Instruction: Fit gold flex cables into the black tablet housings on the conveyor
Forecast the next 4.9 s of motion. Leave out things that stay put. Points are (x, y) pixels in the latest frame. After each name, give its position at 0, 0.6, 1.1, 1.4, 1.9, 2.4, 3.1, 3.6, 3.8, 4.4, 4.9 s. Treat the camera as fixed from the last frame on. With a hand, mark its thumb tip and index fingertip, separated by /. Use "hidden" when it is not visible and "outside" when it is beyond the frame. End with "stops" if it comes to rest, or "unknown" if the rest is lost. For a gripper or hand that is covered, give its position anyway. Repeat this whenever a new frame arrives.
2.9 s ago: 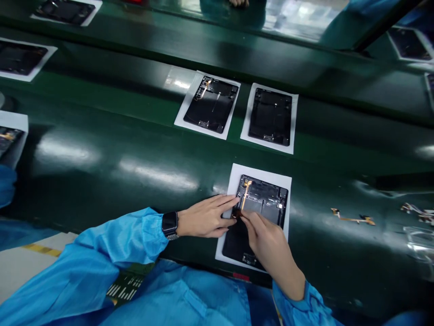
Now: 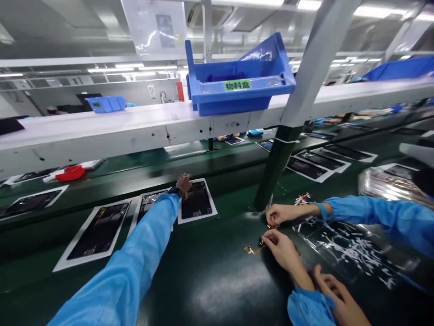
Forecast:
black tablet housing on white sheet: (149, 206) (145, 215) (146, 239) outside outside outside outside outside outside outside (191, 322)
gold flex cable: hidden (253, 255) (261, 270) (233, 285) outside (156, 300) (158, 295) (160, 296) (159, 294) (162, 290) (163, 288)
left hand: (196, 182)/(194, 178) (143, 242)/(147, 237) (145, 271)/(148, 270) outside outside/(185, 310) outside/(161, 318) (161, 320)/(168, 311) (164, 322)/(171, 312) (164, 323)/(170, 314) outside/(171, 318) outside/(174, 316)

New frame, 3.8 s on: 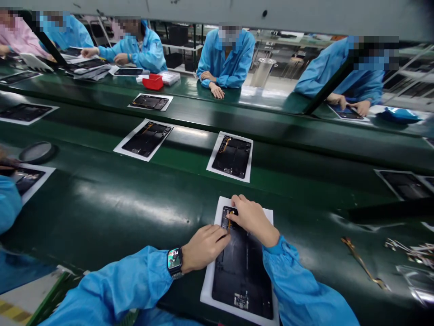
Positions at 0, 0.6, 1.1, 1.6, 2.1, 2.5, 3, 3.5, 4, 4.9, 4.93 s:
left hand: (225, 242)/(229, 239) (226, 244)/(229, 241) (227, 246)/(231, 242) (226, 247)/(230, 242) (225, 246)/(231, 237) (223, 259)/(228, 248) (216, 243)/(223, 235) (218, 266)/(226, 226) stops
right hand: (230, 214)/(234, 206) (230, 213)/(235, 207) (230, 212)/(237, 207) (230, 213)/(236, 207) (240, 209)/(236, 210) (245, 226)/(245, 229) (233, 250)/(227, 252) (226, 248)/(225, 250) (231, 254)/(230, 250) (227, 248)/(227, 250) (228, 248)/(227, 250)

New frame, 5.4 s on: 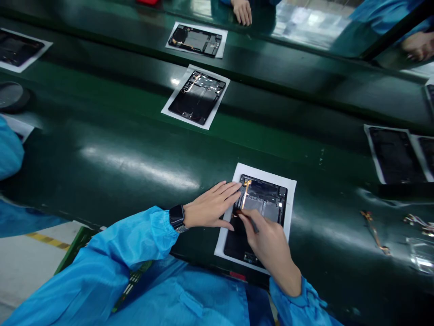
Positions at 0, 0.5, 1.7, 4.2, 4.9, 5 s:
black tablet housing on white sheet: (257, 220) (245, 218) (235, 108) (209, 101) stops
black tablet housing on white sheet: (395, 156) (395, 156) (395, 156) (264, 211) (284, 221) (284, 221)
gold flex cable: (244, 195) (199, 87) stops
gold flex cable: (374, 234) (374, 234) (347, 196) (397, 252) (291, 198) (282, 190)
left hand: (234, 230)/(245, 194) (238, 226)/(238, 216) (278, 75)/(273, 69) (244, 238)/(242, 238) (269, 207)/(284, 201) (262, 203)/(272, 200)
right hand: (245, 218)/(242, 214) (331, 214)/(324, 218) (352, 195)/(344, 195) outside/(418, 257) (310, 187)/(304, 188) (294, 179)/(289, 180)

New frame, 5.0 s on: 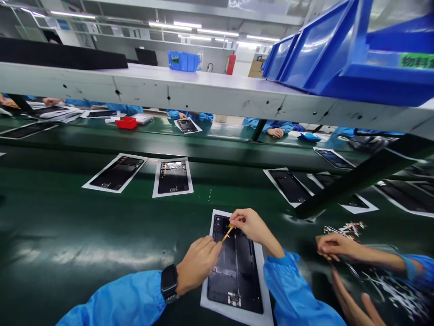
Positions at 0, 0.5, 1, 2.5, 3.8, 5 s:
gold flex cable: (227, 234) (221, 231) (224, 236) (216, 244) (226, 235) (231, 238)
left hand: (216, 251)/(222, 245) (217, 243)/(219, 244) (218, 246)/(222, 243) (218, 249)/(220, 248) (207, 276)/(214, 262) (206, 273)/(214, 262)
right hand: (231, 221)/(230, 223) (219, 220)/(220, 217) (220, 223)/(224, 215) (220, 221)/(224, 214) (221, 248)/(217, 251) (220, 251)/(216, 250)

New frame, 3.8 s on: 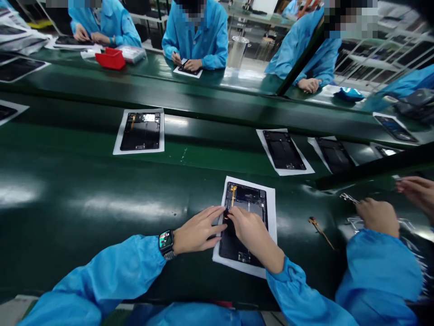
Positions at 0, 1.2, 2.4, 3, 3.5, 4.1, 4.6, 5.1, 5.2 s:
black tablet housing on white sheet: (244, 225) (248, 225) (243, 225) (224, 217) (181, 137) (175, 137) stops
black tablet housing on white sheet: (284, 149) (284, 149) (284, 149) (284, 149) (284, 149) (246, 142) (248, 158) (245, 234) (249, 237)
gold flex cable: (232, 198) (233, 201) (230, 201) (167, 126) stops
gold flex cable: (323, 234) (323, 234) (323, 234) (323, 234) (313, 217) (316, 228) (347, 227) (313, 233) (274, 233)
left hand: (220, 239)/(227, 228) (219, 236)/(226, 227) (221, 235)/(229, 224) (235, 178)/(233, 179) (207, 113)/(202, 115) (254, 168)/(253, 162) (250, 186)/(252, 183) (248, 276)/(251, 258) (252, 269)/(254, 239)
right hand: (235, 215)/(230, 217) (235, 218)/(229, 217) (240, 215)/(233, 214) (306, 209)/(304, 210) (326, 214)/(324, 215) (326, 211)/(319, 210) (335, 217)/(331, 219) (298, 232)/(294, 233) (281, 234)/(274, 235)

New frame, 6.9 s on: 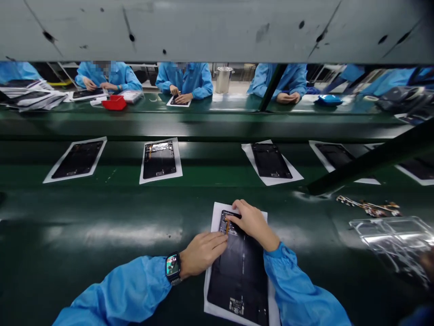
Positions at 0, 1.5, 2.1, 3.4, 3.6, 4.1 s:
black tablet housing on white sheet: (239, 267) (244, 260) (237, 264) (228, 260) stops
left hand: (223, 249)/(228, 245) (224, 257)/(229, 243) (217, 269)/(222, 255) (210, 273)/(217, 259) stops
right hand: (230, 216)/(233, 211) (249, 208)/(240, 205) (240, 252)/(235, 250) (244, 265)/(232, 252) (224, 258)/(218, 252) (223, 253)/(219, 254)

